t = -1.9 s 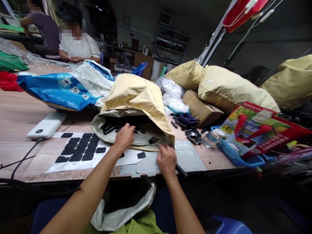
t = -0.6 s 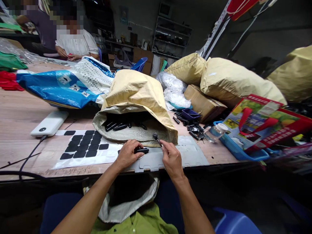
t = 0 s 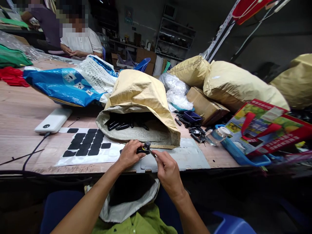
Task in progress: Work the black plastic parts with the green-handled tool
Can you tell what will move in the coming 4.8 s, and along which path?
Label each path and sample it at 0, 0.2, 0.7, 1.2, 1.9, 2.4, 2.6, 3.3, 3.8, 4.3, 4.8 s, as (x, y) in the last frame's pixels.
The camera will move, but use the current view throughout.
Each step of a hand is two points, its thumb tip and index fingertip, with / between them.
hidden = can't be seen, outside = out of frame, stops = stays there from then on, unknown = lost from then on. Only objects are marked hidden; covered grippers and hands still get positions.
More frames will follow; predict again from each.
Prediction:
small mallet with yellow-green tip and black handle: (163, 164) (164, 160) (172, 152) (172, 153) (172, 152) (172, 152) (172, 152) (172, 152) (166, 161) (166, 155) (172, 151)
black plastic part: (142, 151) (144, 150) (144, 151) (149, 168) hidden hidden hidden hidden hidden hidden hidden
black plastic part: hidden hidden hidden hidden hidden hidden (124, 127) (144, 149) stops
left hand: (145, 154)/(144, 150) (145, 153)/(144, 149) (145, 154)/(145, 149) (148, 163)/(150, 169) (123, 192)/(125, 191) (129, 130)/(127, 126) (126, 130)/(123, 129) (144, 150)/(144, 147) stops
right hand: (160, 158)/(152, 151) (161, 153)/(154, 147) (165, 144)/(162, 138) (165, 144)/(162, 138) (165, 144)/(162, 138) (165, 145)/(162, 138) (165, 145)/(162, 138) (164, 143)/(162, 138) (162, 152)/(157, 146) (161, 148)/(156, 142) (164, 141)/(161, 136)

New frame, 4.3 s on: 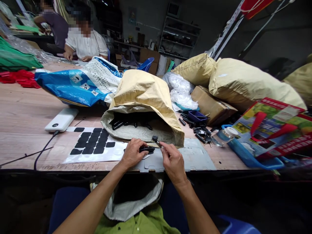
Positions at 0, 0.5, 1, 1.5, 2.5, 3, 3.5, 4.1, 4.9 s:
small mallet with yellow-green tip and black handle: (169, 155) (175, 151) (176, 152) (177, 152) (177, 152) (177, 153) (177, 152) (177, 152) (172, 159)
black plastic part: (147, 150) (147, 149) (147, 150) (146, 151) (139, 196) hidden hidden hidden hidden
black plastic part: hidden hidden hidden hidden hidden hidden (124, 124) (148, 148) (148, 150)
left hand: (147, 151)/(147, 148) (148, 151)/(147, 148) (149, 149)/(148, 149) (149, 149)/(147, 150) (142, 193)/(137, 200) (149, 171)/(146, 177) (124, 126)/(122, 124) (147, 148)/(148, 145) (149, 151)/(149, 148)
right hand: (164, 148)/(159, 142) (167, 141)/(164, 136) (168, 142)/(166, 137) (170, 142)/(168, 137) (169, 142)/(168, 137) (169, 142)/(168, 137) (169, 142)/(168, 137) (169, 142)/(168, 137) (167, 152)/(162, 144)

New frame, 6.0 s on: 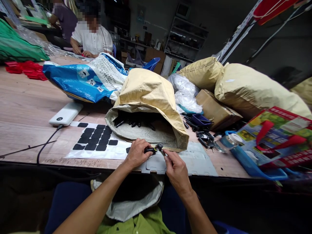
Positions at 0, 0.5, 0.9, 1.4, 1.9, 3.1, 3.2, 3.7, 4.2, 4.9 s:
small mallet with yellow-green tip and black handle: (173, 166) (172, 159) (179, 154) (179, 154) (179, 154) (180, 154) (180, 154) (180, 154) (180, 154) (183, 157)
black plastic part: (149, 150) (150, 150) (151, 150) (152, 190) hidden hidden hidden hidden hidden hidden
black plastic part: hidden hidden hidden hidden hidden (155, 144) (157, 143) (156, 144) (156, 146) (151, 151)
left hand: (152, 152)/(152, 149) (152, 152)/(152, 149) (152, 152)/(152, 149) (151, 189)/(153, 187) (138, 195)/(139, 194) (157, 144)/(158, 142) (158, 143)/(159, 140) (158, 144)/(158, 142) (158, 142)/(155, 142) (151, 150)/(153, 150)
right hand: (169, 156)/(164, 149) (167, 149)/(163, 143) (170, 142)/(169, 136) (170, 142)/(169, 136) (170, 142)/(168, 137) (158, 148)/(157, 141) (159, 147)/(158, 143) (158, 147)/(159, 147) (154, 152)/(155, 145) (178, 152)/(178, 150)

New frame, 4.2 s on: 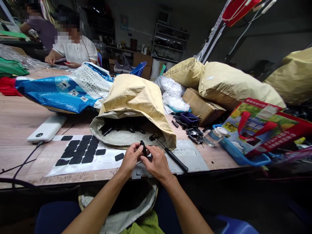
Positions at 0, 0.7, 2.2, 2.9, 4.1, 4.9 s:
small mallet with yellow-green tip and black handle: (169, 153) (172, 156) (173, 167) (175, 161) stops
black plastic part: (144, 149) (142, 155) (140, 153) (140, 152) (142, 155) (142, 157)
left hand: (145, 145)/(144, 145) (141, 154)/(143, 153) (139, 149)/(141, 153) (139, 147)/(137, 154) (139, 158)/(143, 151) (142, 159)/(142, 156)
right hand: (143, 156)/(144, 148) (167, 152)/(168, 150) (171, 165)/(168, 153) (154, 154)/(153, 145) (144, 159)/(142, 151) (163, 149)/(164, 146)

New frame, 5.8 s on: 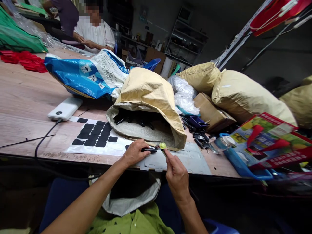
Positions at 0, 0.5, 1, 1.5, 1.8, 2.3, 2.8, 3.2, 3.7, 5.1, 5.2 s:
small mallet with yellow-green tip and black handle: (175, 170) (171, 166) (179, 154) (179, 154) (179, 154) (178, 153) (178, 154) (179, 157) (172, 167) (178, 156) (178, 156)
black plastic part: (149, 150) (149, 149) (150, 150) (137, 186) hidden hidden hidden hidden hidden hidden hidden
left hand: (150, 152)/(151, 149) (149, 152)/(152, 150) (150, 152)/(150, 149) (135, 188)/(136, 187) (142, 185)/(144, 182) (126, 123)/(122, 123) (148, 152)/(149, 148) (149, 152)/(149, 149) (149, 151)/(150, 150) (148, 145)/(146, 151) (148, 145)/(146, 152)
right hand: (170, 160)/(165, 149) (164, 155)/(160, 147) (171, 144)/(170, 139) (170, 144)/(169, 139) (171, 144)/(169, 139) (170, 144)/(169, 139) (170, 144)/(169, 140) (173, 145)/(171, 140) (168, 158)/(163, 149) (157, 149)/(156, 140) (153, 150)/(152, 144)

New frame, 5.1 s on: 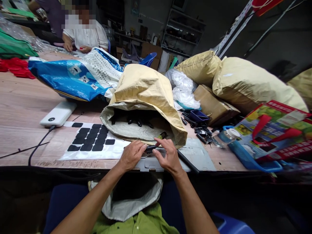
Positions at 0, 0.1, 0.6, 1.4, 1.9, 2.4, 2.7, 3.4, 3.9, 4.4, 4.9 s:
small mallet with yellow-green tip and black handle: (179, 154) (179, 154) (179, 154) (179, 154) (179, 154) (179, 154) (179, 154) (179, 154) (179, 155) (180, 155) (175, 163)
left hand: (146, 145)/(145, 152) (147, 145)/(145, 152) (148, 148)/(148, 151) (148, 147)/(147, 152) (148, 147)/(146, 153) (148, 148)/(145, 154) (148, 148)/(145, 155) (136, 138)/(141, 143) (134, 122)/(132, 120) (148, 147)/(148, 144) (149, 153)/(150, 148)
right hand: (156, 149)/(155, 140) (152, 150)/(151, 144) (151, 151)/(150, 150) (148, 152)/(148, 148) (149, 151)/(150, 154) (148, 152)/(149, 153) (148, 152)/(150, 154) (133, 186)/(129, 178) (171, 145)/(170, 143) (173, 146)/(171, 146) (171, 157)/(168, 149)

